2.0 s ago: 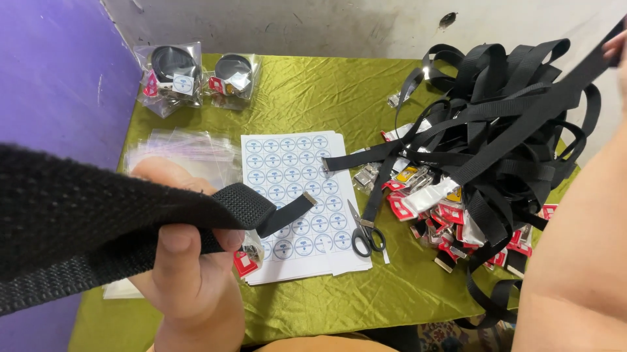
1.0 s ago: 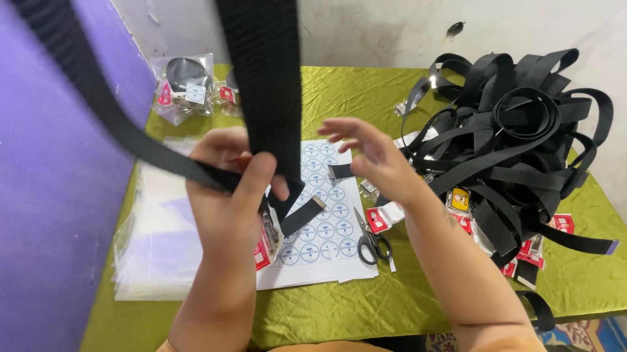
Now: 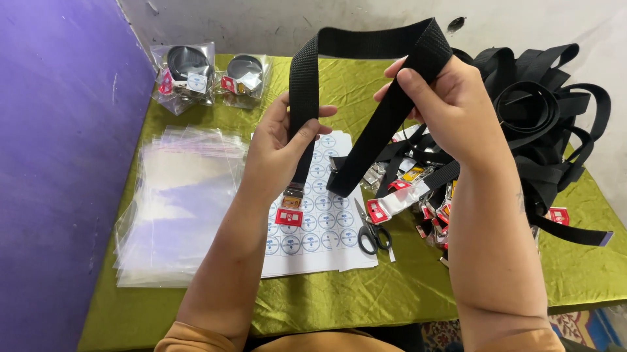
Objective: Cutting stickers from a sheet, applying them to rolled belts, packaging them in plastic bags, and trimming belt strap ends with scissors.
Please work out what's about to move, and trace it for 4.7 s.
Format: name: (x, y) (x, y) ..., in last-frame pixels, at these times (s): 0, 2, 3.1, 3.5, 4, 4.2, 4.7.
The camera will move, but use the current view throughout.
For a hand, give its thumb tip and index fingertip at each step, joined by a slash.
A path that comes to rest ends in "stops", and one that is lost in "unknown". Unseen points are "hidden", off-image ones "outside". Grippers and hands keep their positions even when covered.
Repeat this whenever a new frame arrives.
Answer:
black webbing belt with metal buckle: (367, 44) (415, 128) (312, 106) (372, 132) (358, 126) (324, 129) (323, 131)
left hand: (316, 119)/(317, 102) (341, 187)/(330, 96) (309, 139)/(315, 124) (354, 167)/(366, 141) (352, 158)/(364, 157) (335, 137)/(344, 135) (338, 136)/(345, 137)
right hand: (405, 69)/(392, 74) outside/(559, 17) (401, 53)/(402, 44) (461, 12)/(423, 17) (422, 49)/(430, 3) (371, 126)/(357, 97) (346, 146)/(346, 125)

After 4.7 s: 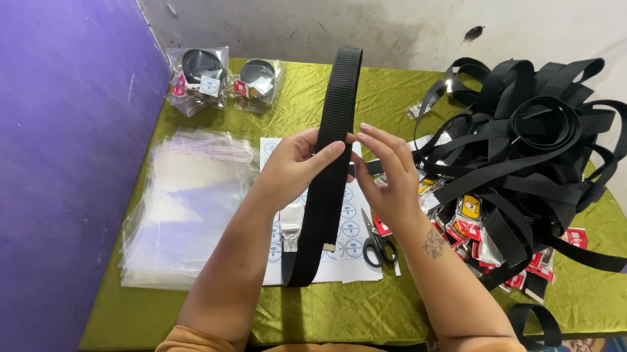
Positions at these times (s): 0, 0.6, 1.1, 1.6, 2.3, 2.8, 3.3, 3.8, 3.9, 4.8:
black webbing belt with metal buckle: (333, 142) (334, 155) (338, 150) (364, 156) (365, 156) (351, 156) (342, 156) (345, 177) (344, 180) (335, 175)
left hand: (349, 148)/(355, 148) (351, 156)/(349, 133) (351, 169)/(351, 118) (360, 194)/(373, 155) (364, 153)/(360, 137) (348, 151)/(351, 137) (339, 151)/(341, 127) (347, 165)/(350, 145) (349, 165)/(351, 147) (335, 151)/(333, 133)
right hand: (356, 157)/(357, 136) (355, 158)/(356, 138) (379, 148)/(379, 139) (389, 150)/(374, 135) (373, 157)/(365, 143) (356, 166)/(357, 150) (347, 163)/(358, 145) (371, 149)/(372, 134) (374, 148)/(367, 139) (354, 152)/(356, 142)

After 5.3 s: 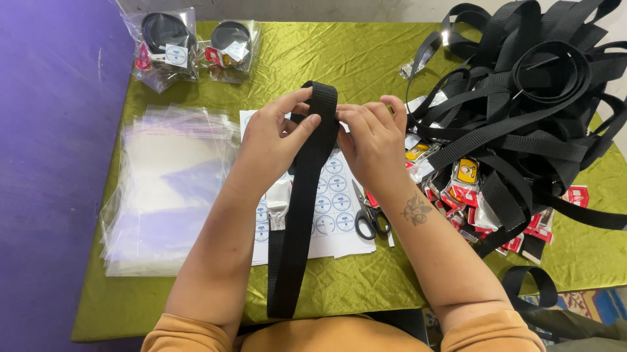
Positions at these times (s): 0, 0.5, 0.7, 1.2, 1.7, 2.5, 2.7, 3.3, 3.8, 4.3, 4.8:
black webbing belt with metal buckle: (316, 147) (322, 146) (326, 151) (311, 149) (311, 148) (349, 145) (350, 145) (315, 145) (319, 179) (283, 183) (284, 187)
black-handled scissors: (368, 215) (368, 215) (368, 215) (368, 215) (368, 215) (368, 215) (368, 215) (368, 215) (368, 215) (365, 213) (356, 219)
left hand: (315, 117)/(311, 90) (325, 126)/(329, 96) (333, 133)/(340, 103) (306, 115)/(317, 98) (302, 113)/(313, 108) (330, 164)/(326, 178) (333, 163)/(332, 137) (325, 126)/(318, 130) (335, 157)/(318, 108) (298, 126)/(301, 109) (287, 130)/(308, 112)
right hand: (339, 122)/(338, 116) (337, 134)/(339, 134) (327, 132)/(338, 137) (323, 141)/(329, 143) (334, 152)/(338, 149) (375, 103)/(392, 90) (377, 105)/(392, 88) (366, 111)/(365, 106) (350, 142)/(349, 135) (376, 222)/(383, 220) (371, 233)/(371, 218)

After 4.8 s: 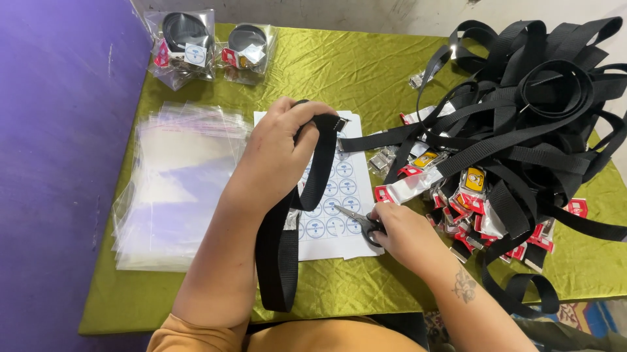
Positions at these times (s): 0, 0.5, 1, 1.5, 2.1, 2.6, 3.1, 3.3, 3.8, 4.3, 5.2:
black webbing belt with metal buckle: (304, 186) (301, 153) (306, 146) (308, 160) (309, 163) (307, 164) (306, 165) (308, 165) (311, 171) (312, 171) (311, 185)
black-handled scissors: (364, 222) (400, 168) (386, 156) (379, 163) (385, 165) (386, 165) (391, 163) (385, 166) (384, 170) (385, 170) (400, 156)
left hand: (310, 130)/(331, 115) (345, 136)/(341, 128) (348, 138)/(346, 131) (350, 149)/(353, 138) (351, 153)/(355, 140) (349, 153)/(351, 142) (350, 154)/(353, 143) (349, 160)/(354, 150) (349, 170)/(356, 162) stops
right hand: (378, 236)/(378, 222) (397, 179)/(399, 168) (374, 198)/(394, 155) (366, 205)/(389, 156) (377, 199)/(402, 168) (381, 195)/(409, 177) (395, 197)/(412, 169) (391, 201)/(409, 170) (396, 200)/(411, 177) (397, 203)/(411, 175) (418, 184)/(422, 169)

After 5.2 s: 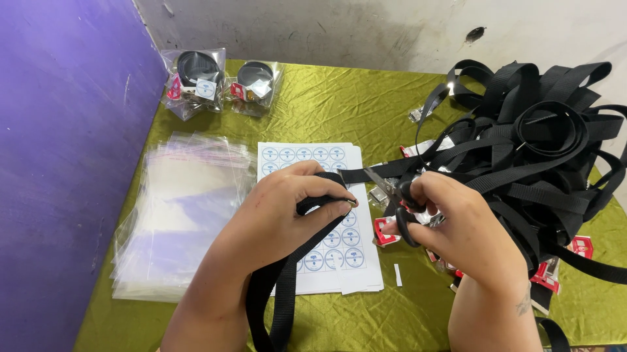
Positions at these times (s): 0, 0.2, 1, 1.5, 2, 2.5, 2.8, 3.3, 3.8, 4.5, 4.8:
black webbing belt with metal buckle: (309, 225) (309, 225) (309, 225) (315, 241) (333, 188) (341, 183) (323, 190) (295, 168) stops
black-handled scissors: (397, 198) (388, 206) (386, 216) (407, 187) (419, 160) (421, 156) (411, 152) (377, 219) (354, 209) (375, 227) (375, 227)
left hand: (346, 207)/(352, 204) (346, 204)/(350, 202) (346, 208)/(346, 203) (351, 202)/(356, 198) (381, 201)/(378, 147) (368, 194)/(361, 130) (344, 183)/(346, 129) (313, 158)/(310, 110) (315, 162)/(317, 116) (316, 164)/(320, 122) (316, 163)/(320, 120)
right hand: (417, 224)/(420, 209) (406, 231)/(410, 210) (403, 239)/(412, 226) (382, 212)/(393, 203) (385, 176)/(390, 167) (388, 169)/(395, 164) (383, 169)/(381, 161) (386, 231)/(398, 219) (366, 226)/(342, 219) (372, 260)/(335, 272) (366, 265)/(346, 275)

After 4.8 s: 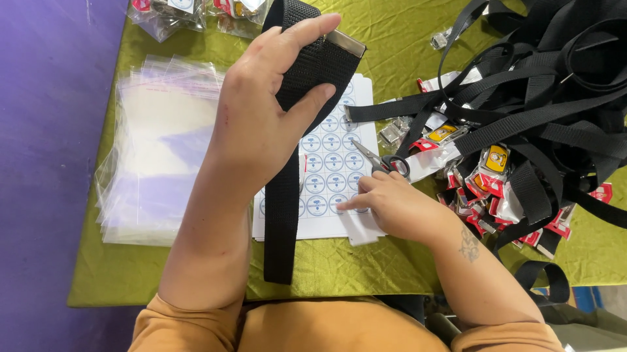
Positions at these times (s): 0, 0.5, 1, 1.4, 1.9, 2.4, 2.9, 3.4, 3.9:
black webbing belt with metal buckle: (299, 93) (325, 107) (342, 132) (386, 117) (407, 107) (374, 99) (392, 105) (347, 100) (374, 108)
left hand: (326, 88)/(335, 21) (349, 105)/(361, 38) (373, 100)/outside (364, 150)/(376, 62) (392, 138)/(385, 59) (377, 88)/(379, 69) (400, 114)/(391, 111) (365, 59)/(367, 61) (386, 83)/(381, 70)
right hand: (372, 210)/(351, 220) (369, 154)/(360, 139) (355, 126)/(361, 147) (448, 64)/(434, 63) (437, 73)/(436, 52) (386, 111)/(382, 94) (445, 65)/(431, 62) (363, 119)/(367, 111) (383, 119)/(377, 86)

